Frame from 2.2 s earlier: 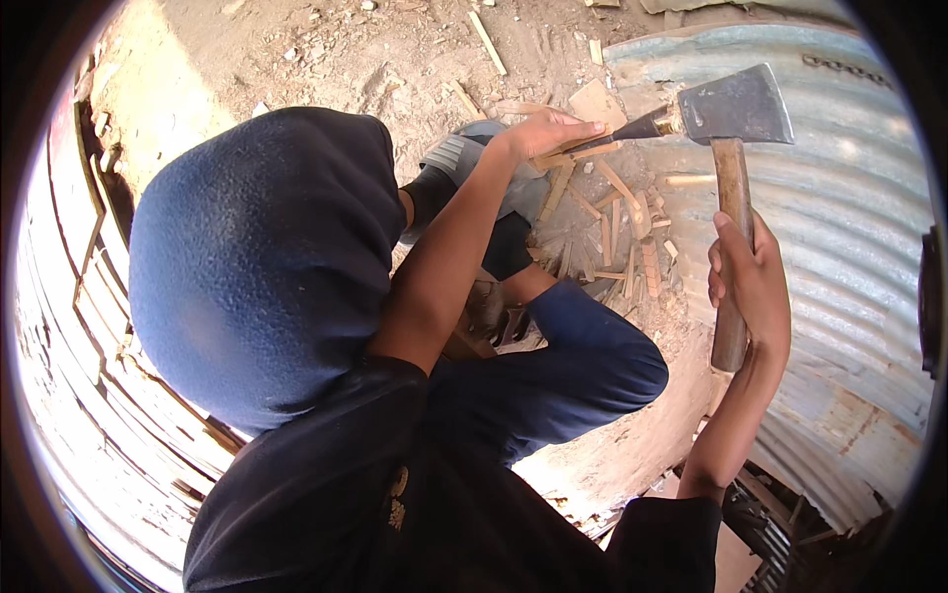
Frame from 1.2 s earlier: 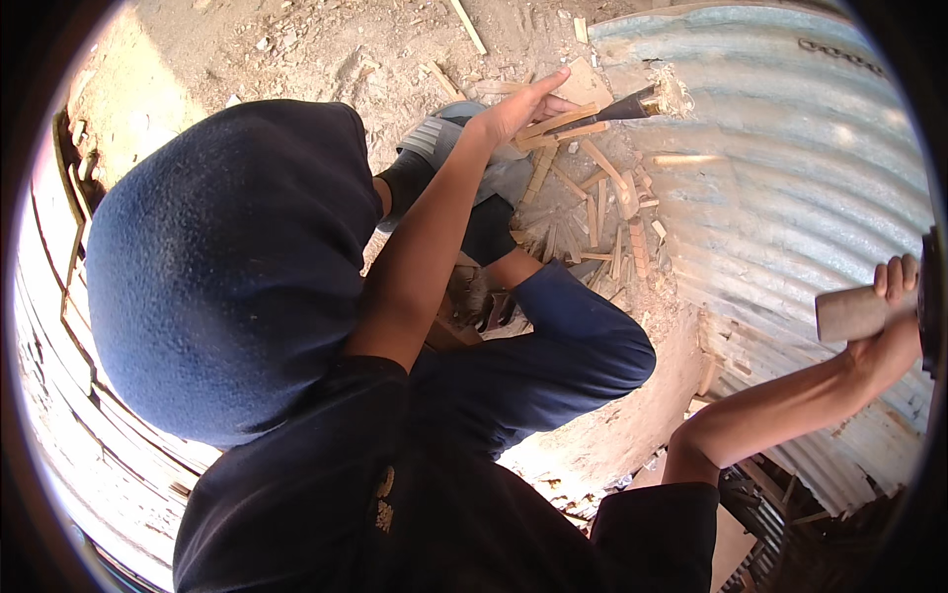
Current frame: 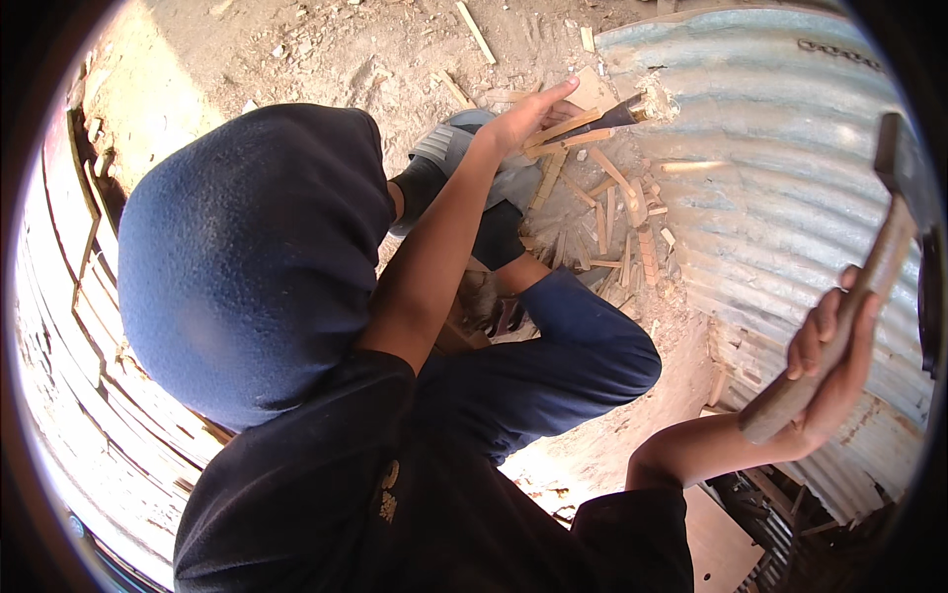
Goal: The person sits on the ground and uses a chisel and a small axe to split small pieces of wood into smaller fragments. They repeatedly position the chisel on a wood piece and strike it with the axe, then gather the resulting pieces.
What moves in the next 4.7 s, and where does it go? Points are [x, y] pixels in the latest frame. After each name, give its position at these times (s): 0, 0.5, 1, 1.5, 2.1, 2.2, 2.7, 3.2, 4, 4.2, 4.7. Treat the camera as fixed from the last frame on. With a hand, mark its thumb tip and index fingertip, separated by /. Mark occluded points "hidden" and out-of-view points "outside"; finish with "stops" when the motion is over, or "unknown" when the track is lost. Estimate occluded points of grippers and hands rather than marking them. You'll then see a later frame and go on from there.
small axe with wooden handle: [877, 267] [600, 222] [604, 226] [572, 239] [572, 239] [572, 239] [572, 239] [535, 230] [746, 413] [686, 395] [629, 378]
dark metal chisel: [610, 119] hidden hidden hidden hidden hidden [510, 124] stops
long split wood strip: [564, 127] [566, 130] [542, 102] [478, 66] [493, 27] [488, 19] [609, 1] [638, 141] stops
long split wood strip: [570, 142] [514, 197] [514, 197] [514, 197] [473, 176] [472, 175] [593, 148] [611, 149] stops
left hand: [571, 81]/[580, 115] [582, 77]/[577, 92] [572, 157]/[548, 113] [525, 82]/[510, 79] [538, 29]/[542, 29] [542, 21]/[546, 22] [658, 76]/[659, 57] [518, 156]/[534, 160] [433, 122]/[427, 120] [440, 141]/[439, 140] [435, 147]/[429, 143]
right hand: [861, 291]/[838, 279] [596, 233]/[588, 247] [593, 226]/[587, 231] [512, 199]/[533, 179] [391, 220]/[397, 211] [394, 224]/[400, 217] [644, 143]/[626, 140] [546, 212]/[547, 217] [741, 401]/[737, 391] [670, 383]/[667, 379] [550, 269]/[552, 268]

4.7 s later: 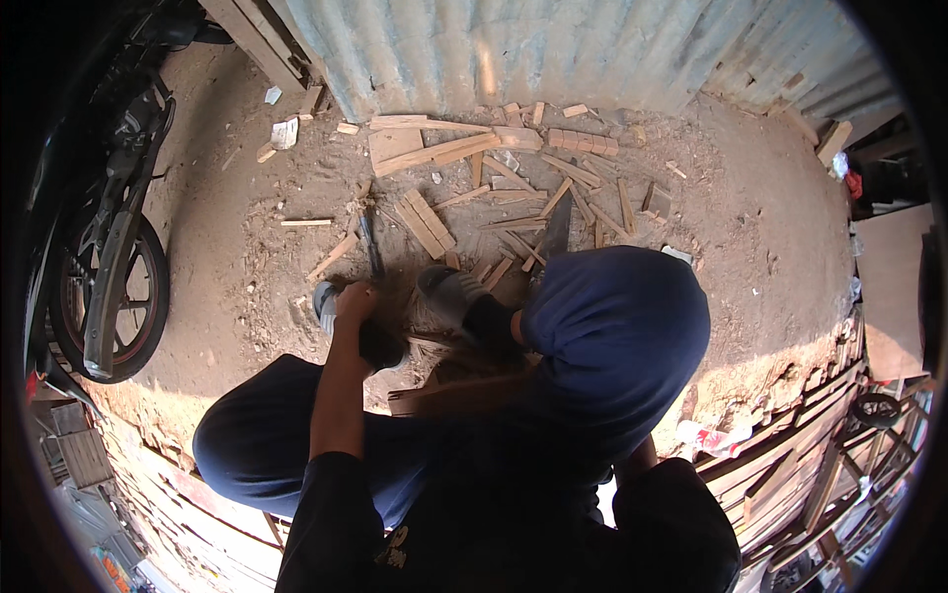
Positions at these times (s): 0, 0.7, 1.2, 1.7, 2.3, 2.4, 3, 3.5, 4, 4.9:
small axe with wooden handle: [660, 248] [609, 296] stops
hand saw: [557, 230] [545, 259] [571, 233] [578, 247] [577, 268] [580, 268] [580, 265] [580, 265] [580, 260] [572, 264]
left hand: [371, 292]/[370, 292] [370, 321]/[365, 321] [381, 288]/[376, 288] [371, 246]/[366, 244] [394, 140]/[381, 112] [399, 138]/[383, 111] [385, 144]/[364, 131] [378, 165]/[359, 140] [384, 168]/[367, 129] [376, 151]/[362, 130]
right hand: [506, 263]/[511, 257] [501, 326]/[512, 307] [546, 303]/[554, 295] [561, 327]/[570, 320] [565, 331]/[574, 325] [566, 332]/[575, 325] [567, 330]/[577, 322] [567, 329]/[577, 321] [565, 327]/[576, 320] [554, 309]/[566, 301]

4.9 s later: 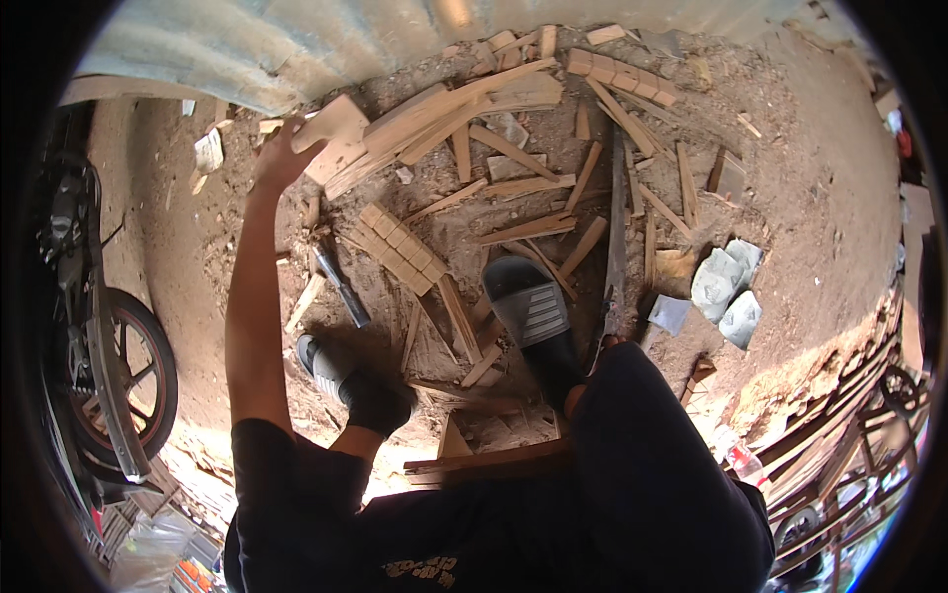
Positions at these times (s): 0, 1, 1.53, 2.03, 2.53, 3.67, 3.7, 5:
square plywood board: [333, 138] [175, 576] hidden hidden outside [211, 524] [215, 523] [178, 383]
hand saw: [615, 252] [608, 204] stops
right hand: [592, 315]/[607, 300] outside/[636, 382] unknown

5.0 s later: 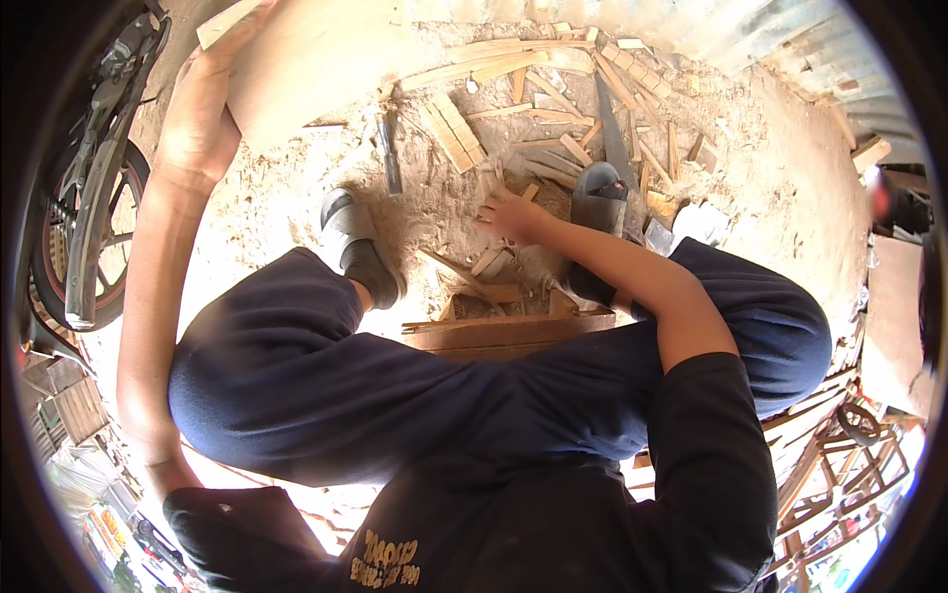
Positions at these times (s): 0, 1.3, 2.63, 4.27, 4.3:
square plywood board: [311, 59] [360, 147] [377, 125] stops
left hand: [240, 23]/[266, 9] [349, 148]/[356, 137] [337, 229]/[340, 217] [345, 291]/[345, 295] [346, 291]/[345, 295]
right hand: [511, 243]/[485, 222] [490, 209]/[493, 200] [489, 266]/[480, 253] [630, 208]/[640, 211] [633, 209]/[639, 213]

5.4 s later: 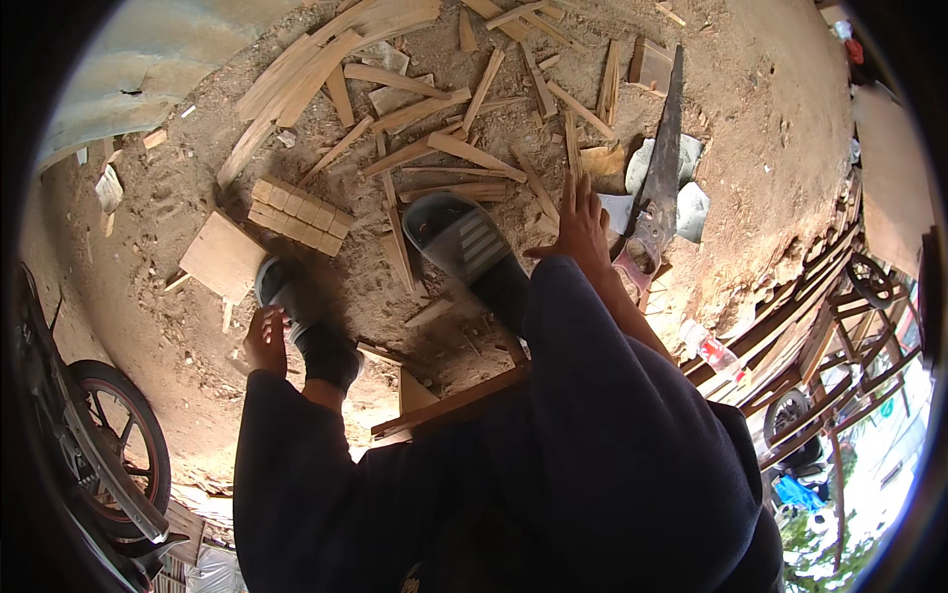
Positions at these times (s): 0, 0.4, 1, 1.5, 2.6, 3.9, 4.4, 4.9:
bunch of short wood scraps: [572, 148] [572, 148] [542, 197] [554, 166] [544, 71] hidden hidden hidden
left hand: [279, 314]/[281, 309] [383, 304]/[395, 284] [420, 323]/[452, 306] [417, 318]/[446, 296] [379, 289]/[383, 268] [369, 197]/[365, 166] [382, 255]/[387, 229] [382, 257]/[383, 228]
right hand: [533, 248]/[577, 175] [541, 219]/[582, 161] [545, 206]/[553, 183] [551, 167]/[550, 168] [530, 87]/[573, 66] [374, 178]/[376, 163] [498, 18]/outside [494, 24]/outside

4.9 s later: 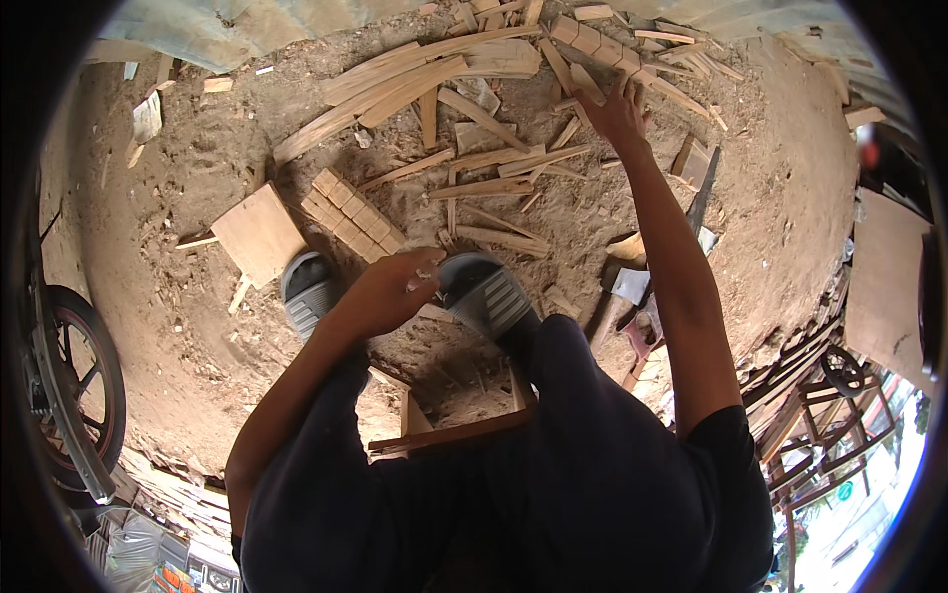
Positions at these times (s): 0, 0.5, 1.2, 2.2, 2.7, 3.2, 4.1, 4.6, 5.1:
handful of wood splinters: [578, 82] [590, 80] [581, 98] [603, 115] [651, 47] stops
bundle of thin wood sticks: [493, 178] [493, 178] [493, 178] [493, 178] [493, 178] [492, 185] [490, 199] [655, 148] [635, 54]
left hand: [438, 283]/[441, 256] [440, 278]/[441, 253] [434, 278]/[434, 249] [437, 277]/[437, 248] [437, 276]/[436, 249] [436, 275]/[436, 250] [436, 273]/[434, 250] [435, 274]/[434, 250] [410, 250]/[407, 230]
right hand: [574, 90]/[627, 67] [567, 88]/[616, 54] [541, 113]/[601, 78] [602, 93]/[610, 108] [509, 142]/[528, 106] [540, 169]/[525, 148] [525, 236]/[520, 183] [656, 132]/[649, 140] [463, 262]/[484, 248]

